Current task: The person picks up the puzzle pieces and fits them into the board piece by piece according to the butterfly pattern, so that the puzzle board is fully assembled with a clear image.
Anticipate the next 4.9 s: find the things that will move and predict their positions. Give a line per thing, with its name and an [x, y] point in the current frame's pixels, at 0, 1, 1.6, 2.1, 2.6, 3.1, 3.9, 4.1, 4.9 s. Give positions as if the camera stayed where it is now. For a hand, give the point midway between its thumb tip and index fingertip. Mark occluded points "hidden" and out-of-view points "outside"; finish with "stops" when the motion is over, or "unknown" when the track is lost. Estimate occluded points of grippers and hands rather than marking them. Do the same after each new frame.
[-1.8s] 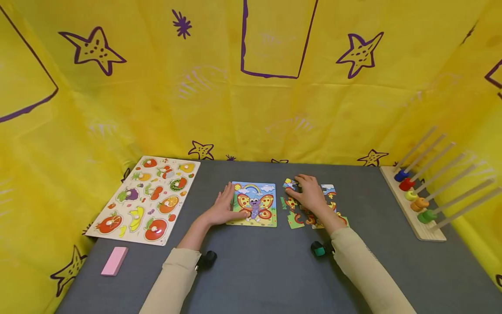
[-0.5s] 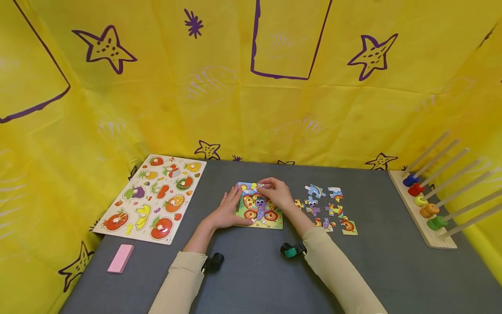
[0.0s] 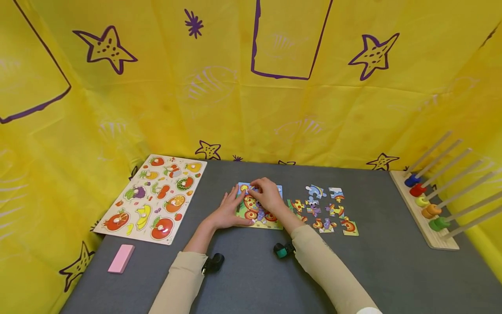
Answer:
rainbow puzzle piece: [315, 191] [315, 191] [315, 190] [315, 189] [297, 187] [260, 191] stops
right hand: [246, 189] [253, 197] [311, 189] [314, 190] [298, 182] [263, 187] [258, 186] stops

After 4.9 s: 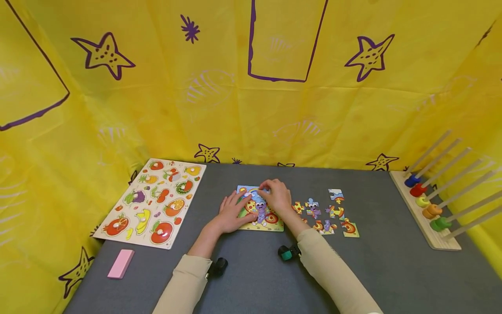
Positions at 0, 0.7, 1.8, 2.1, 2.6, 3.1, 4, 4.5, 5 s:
cloud corner puzzle piece: [336, 194] [336, 194] [336, 192] [321, 189] [278, 193] [273, 193] stops
right hand: [256, 192] [262, 199] [338, 192] [324, 185] [281, 189] [274, 191] [271, 195] [286, 199] [297, 208]

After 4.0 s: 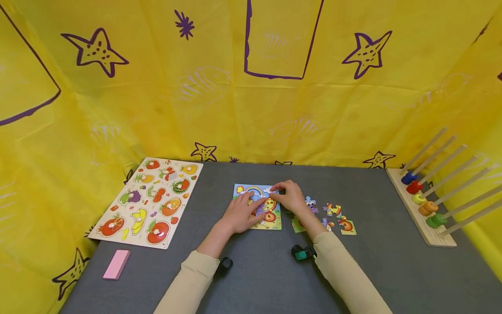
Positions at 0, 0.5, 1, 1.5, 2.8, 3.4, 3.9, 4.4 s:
tree and wing puzzle piece: [293, 206] [293, 206] [295, 205] [280, 202] [244, 204] stops
left hand: [262, 209] [263, 206] [246, 209] [239, 216] [239, 216] stops
right hand: [268, 194] [284, 198] [294, 207] [283, 199] [245, 201] [244, 207] [268, 198] [310, 205]

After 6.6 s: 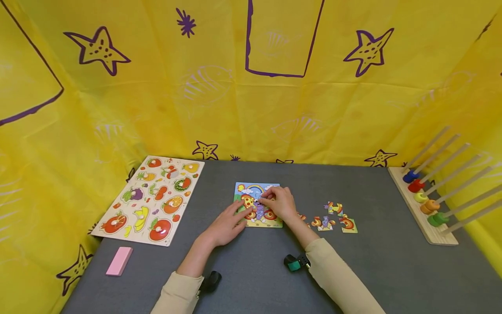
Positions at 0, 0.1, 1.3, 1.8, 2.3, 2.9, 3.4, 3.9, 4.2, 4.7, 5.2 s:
yellow spotted wing puzzle piece: [334, 208] [334, 208] [334, 208] [334, 208] [333, 208] [334, 206] [296, 201] [271, 202] stops
right hand: [258, 200] [258, 200] [260, 198] [302, 199] [337, 210] [339, 209] [301, 200] [274, 200] stops

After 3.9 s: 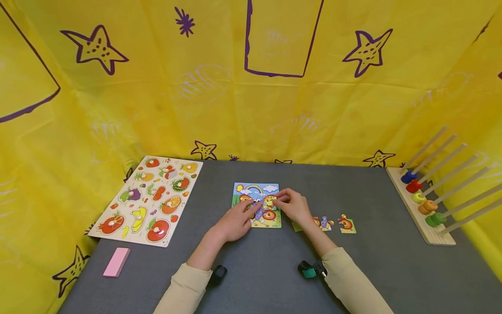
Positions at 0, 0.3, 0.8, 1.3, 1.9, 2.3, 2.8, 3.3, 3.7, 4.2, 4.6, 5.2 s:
green grass corner puzzle piece: [296, 226] [296, 226] [296, 226] [296, 226] [296, 226] [296, 226] [296, 226] [296, 226] [299, 221] [299, 221] [272, 212] [241, 216]
right hand: [273, 201] [272, 202] [272, 201] [272, 201] [272, 201] [272, 201] [272, 204] [272, 204] [296, 218] [299, 226] [276, 210] [242, 211]

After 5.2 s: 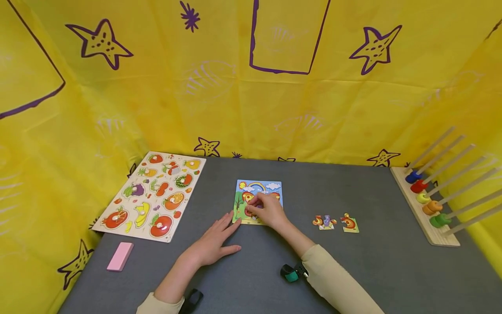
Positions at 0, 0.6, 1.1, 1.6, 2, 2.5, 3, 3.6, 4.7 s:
butterfly tail puzzle piece: [325, 222] [325, 222] [325, 222] [325, 222] [325, 222] [325, 221] [323, 220] [267, 213] [257, 213]
left hand: [237, 236] [237, 236] [237, 236] [240, 234] [242, 230] [242, 228] stops
right hand: [245, 208] [244, 210] [244, 208] [244, 208] [265, 205] [323, 221] [325, 219] [275, 210] [260, 210]

